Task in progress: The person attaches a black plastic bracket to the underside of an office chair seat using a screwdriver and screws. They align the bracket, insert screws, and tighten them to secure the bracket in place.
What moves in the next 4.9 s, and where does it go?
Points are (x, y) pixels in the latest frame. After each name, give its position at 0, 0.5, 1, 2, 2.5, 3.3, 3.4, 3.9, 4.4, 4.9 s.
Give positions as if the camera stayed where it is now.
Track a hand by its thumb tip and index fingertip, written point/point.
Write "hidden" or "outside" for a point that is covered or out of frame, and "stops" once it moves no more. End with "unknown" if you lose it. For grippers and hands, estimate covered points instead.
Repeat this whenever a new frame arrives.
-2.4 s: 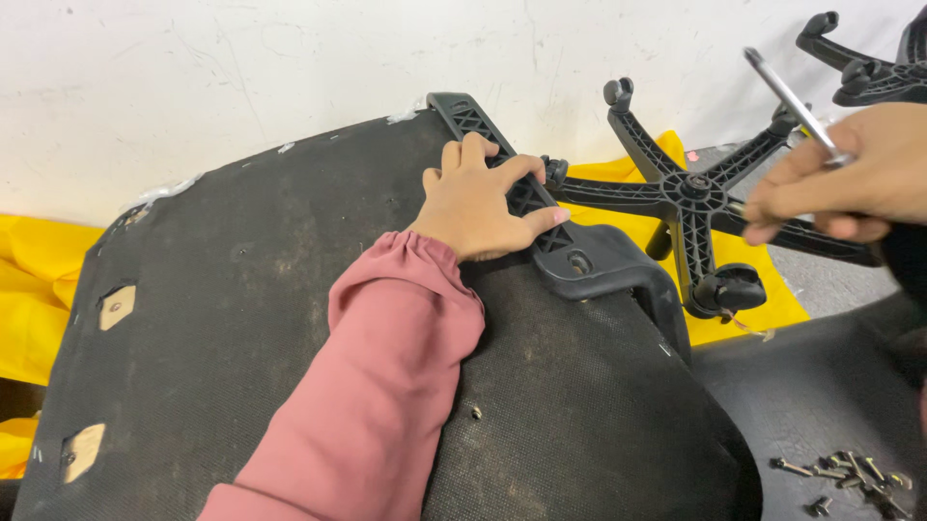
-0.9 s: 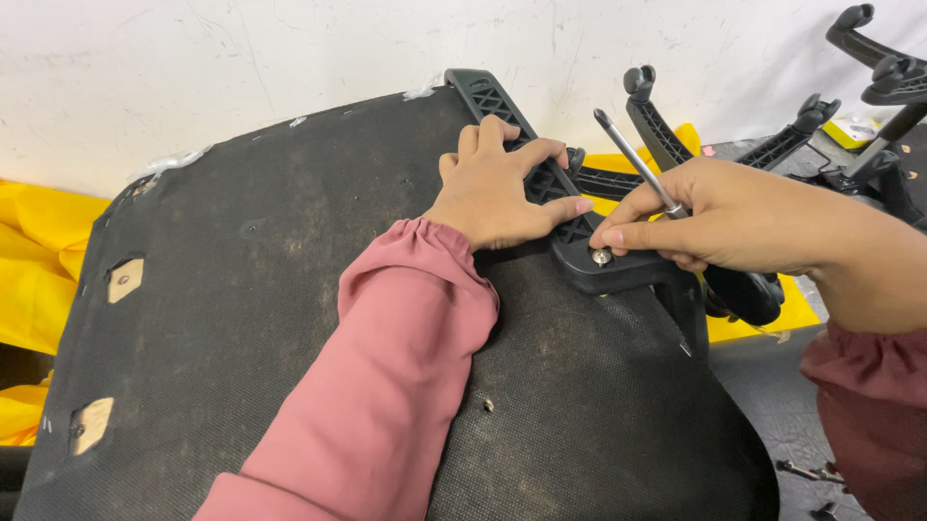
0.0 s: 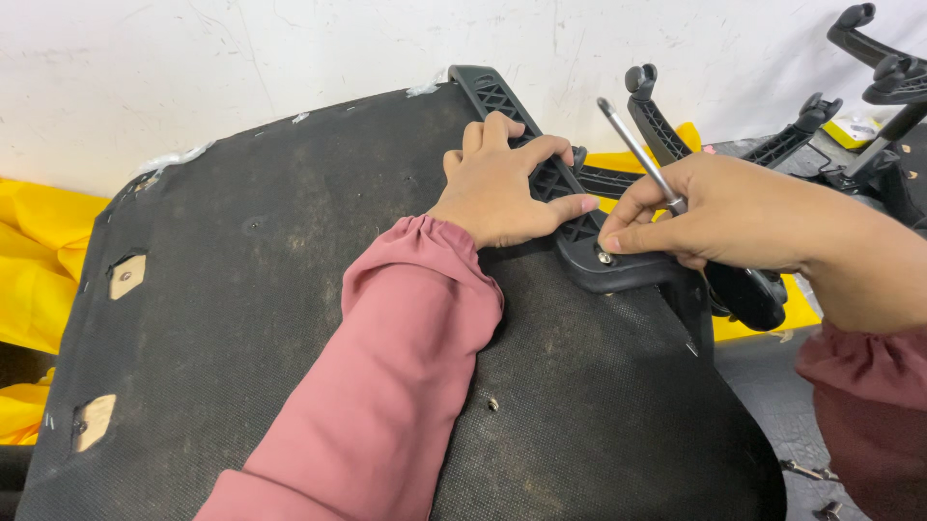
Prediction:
black-handled screwdriver: (687, 220) (670, 220) (716, 206) (645, 191) (669, 190) (738, 194) (752, 217) (771, 242) (751, 269) (605, 263)
left hand: (591, 214)/(566, 165) (592, 217)/(563, 160) (593, 212)/(569, 166) (580, 202)/(569, 163) (583, 198)/(564, 154) (573, 245)/(599, 228) (580, 248)/(600, 227) (610, 299)/(599, 235) (609, 304)/(599, 246) (610, 288)/(590, 241)
right hand: (606, 249)/(618, 249) (612, 260)/(613, 254) (641, 235)/(636, 229) (626, 246)/(625, 243) (626, 243)/(625, 231) (744, 173)/(666, 158) (755, 208)/(665, 169) (784, 247)/(702, 212) (723, 252)/(711, 208) (613, 290)/(600, 227)

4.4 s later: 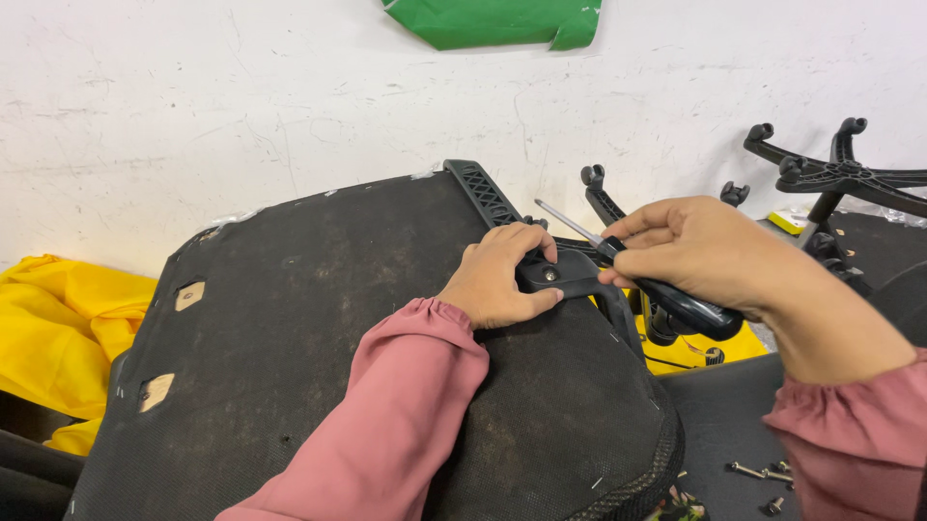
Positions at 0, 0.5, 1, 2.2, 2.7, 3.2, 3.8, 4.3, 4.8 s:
black-handled screwdriver: (637, 271) (546, 268) (546, 262) (601, 159) (595, 162) (592, 159) (583, 167) (630, 167) (644, 163)
left hand: (554, 301)/(546, 264) (552, 287)/(542, 263) (547, 245)/(544, 252) (558, 295)/(551, 250) (559, 298)/(549, 249) (559, 299)/(551, 250) (558, 299)/(551, 251) stops
right hand: (615, 257)/(613, 237) (552, 284)/(541, 245) (557, 304)/(568, 262) (602, 147)/(656, 20) (593, 149)/(632, 19) (591, 147)/(632, 16) (582, 153)/(615, 23) (639, 139)/(700, 56) (657, 131)/(722, 47)

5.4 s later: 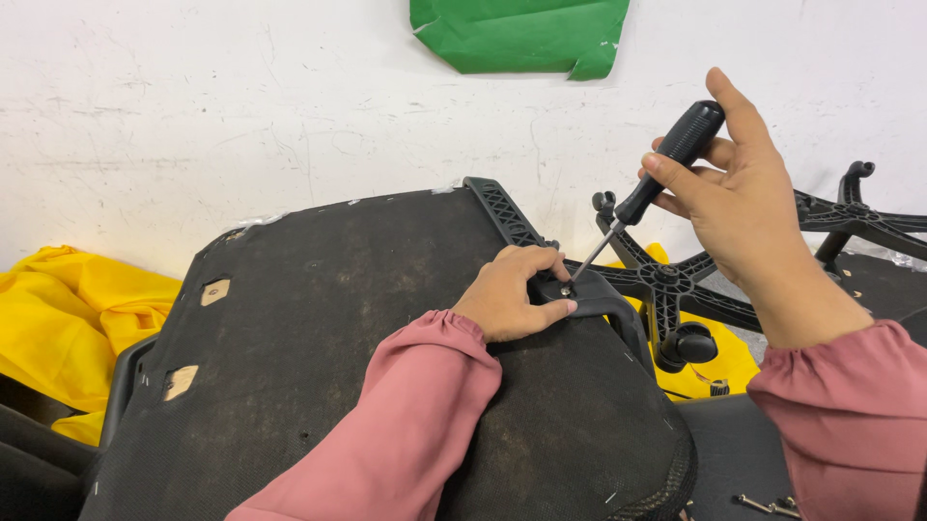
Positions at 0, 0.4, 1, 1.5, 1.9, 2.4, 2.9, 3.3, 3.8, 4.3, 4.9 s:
black-handled screwdriver: (649, 190) (667, 194) (652, 208) (654, 253) (672, 281) (686, 314) (659, 364) (680, 275) (657, 223) (661, 220) (657, 237)
left hand: (570, 312)/(564, 284) (568, 306)/(565, 279) (566, 308)/(564, 288) (566, 309)/(562, 289) (566, 304)/(561, 286) (557, 294)/(561, 284) (563, 302)/(561, 284) (558, 299)/(563, 285) (552, 289)/(564, 288) stops
right hand: (655, 167)/(713, 76) (685, 163)/(746, 85) (650, 188)/(710, 88) (649, 254)/(705, 184) (671, 285)/(756, 232) (683, 316)/(780, 301) (649, 377)/(709, 376) (675, 257)/(751, 238) (640, 205)/(716, 157) (644, 201)/(721, 148) (638, 232)/(709, 178)

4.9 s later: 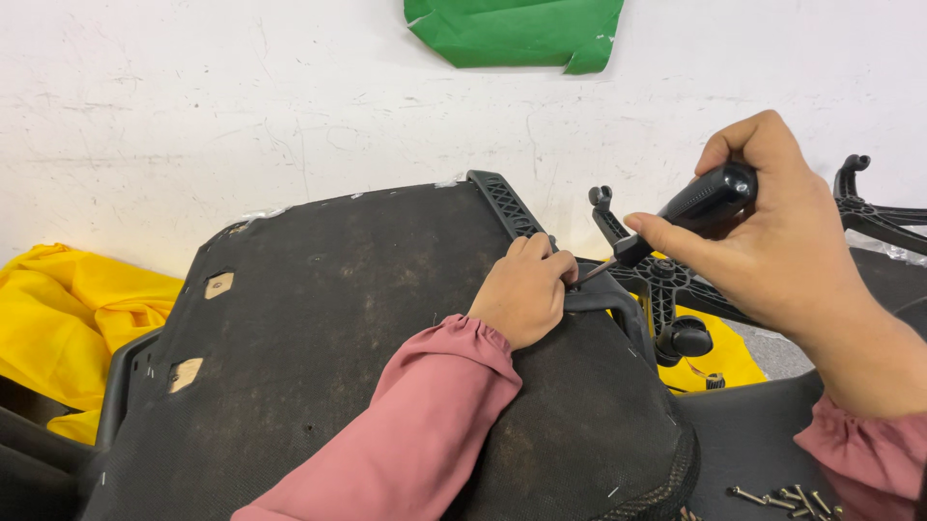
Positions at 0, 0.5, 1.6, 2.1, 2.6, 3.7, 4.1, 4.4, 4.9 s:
black-handled screwdriver: (660, 232) (664, 235) (675, 250) (691, 244) (700, 225) (658, 337) (693, 351) (712, 370) (668, 343)
silver screw: (572, 287) (572, 287) (571, 286) (573, 286) (572, 285) (570, 283) (626, 270) (644, 280) (614, 265)
left hand: (557, 281)/(568, 280) (552, 279)/(564, 283) (551, 284)/(562, 286) (552, 281)/(563, 282) (554, 281)/(566, 283) (543, 287)/(562, 261) (546, 297)/(567, 253) (557, 306)/(575, 263) (542, 286)/(561, 261)
right hand: (641, 227)/(713, 172) (645, 231)/(715, 176) (661, 243)/(749, 199) (681, 235)/(775, 193) (683, 223)/(761, 195) (574, 284)/(585, 289) (636, 263)/(632, 275) (654, 270)/(643, 281) (620, 256)/(610, 259)

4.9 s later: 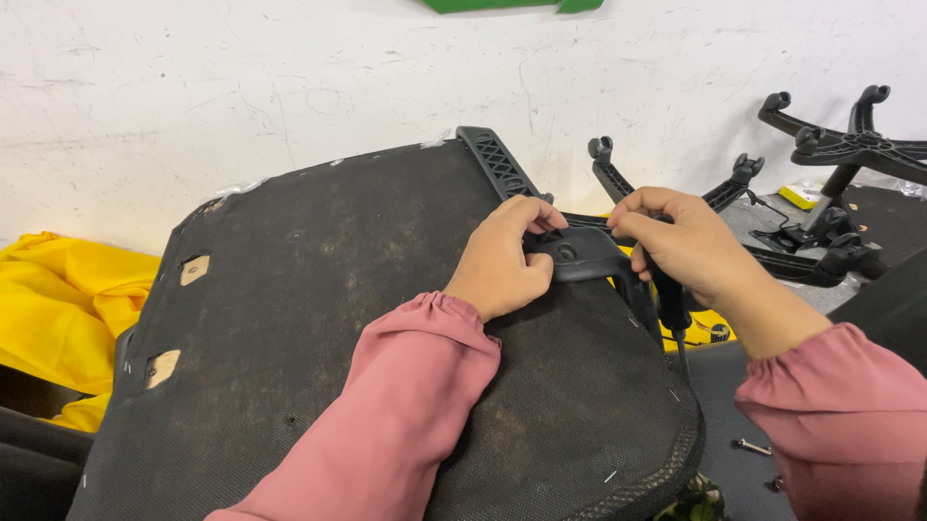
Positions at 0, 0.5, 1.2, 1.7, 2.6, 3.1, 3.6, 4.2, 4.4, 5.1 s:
black-handled screwdriver: (672, 311) (675, 308) (655, 320) (663, 321) (658, 269) (656, 244) (657, 251) (703, 288) stops
silver screw: (613, 230) (608, 227) (571, 243) (584, 245) hidden hidden hidden hidden hidden hidden
left hand: (535, 258)/(555, 230) (524, 256)/(547, 232) (561, 281)/(553, 237) (566, 283)/(559, 232) (521, 248)/(522, 199) (552, 279)/(547, 207) (565, 295)/(553, 235) stops
right hand: (619, 220)/(608, 224) (603, 240)/(595, 223) (583, 246)/(574, 243) (598, 230)/(586, 238) (572, 295)/(613, 237) (598, 282)/(627, 237) (594, 291)/(624, 240) (600, 294)/(620, 253) (596, 291)/(617, 253) (593, 288)/(613, 255)

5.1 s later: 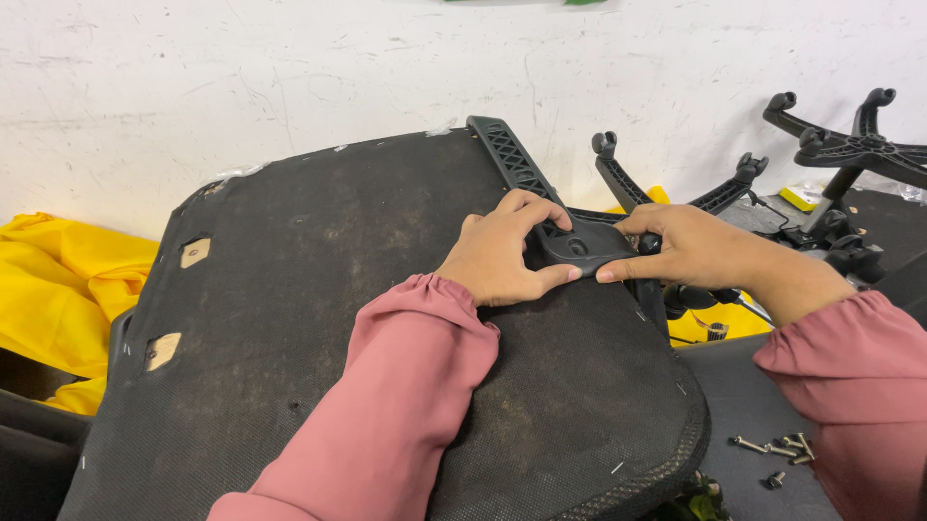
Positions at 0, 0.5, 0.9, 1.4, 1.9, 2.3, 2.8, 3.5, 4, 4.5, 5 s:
black-handled screwdriver: (713, 287) (714, 296) (711, 308) (702, 301) (686, 293) (691, 299) (697, 301) (694, 298) (673, 282) (688, 197) (651, 131)
silver screw: hidden (637, 241) (636, 247) (632, 241) (584, 236) (579, 249) (581, 255) (579, 256) stops
right hand: (600, 282)/(620, 251) (604, 275)/(627, 252) (637, 234)/(621, 256) (636, 233)/(621, 244) (599, 224)/(580, 230) (595, 239)/(576, 247) (594, 240)/(583, 251) (590, 248)/(582, 255) (576, 257)/(590, 242) (656, 135)/(695, 88) (658, 81)/(711, 12)

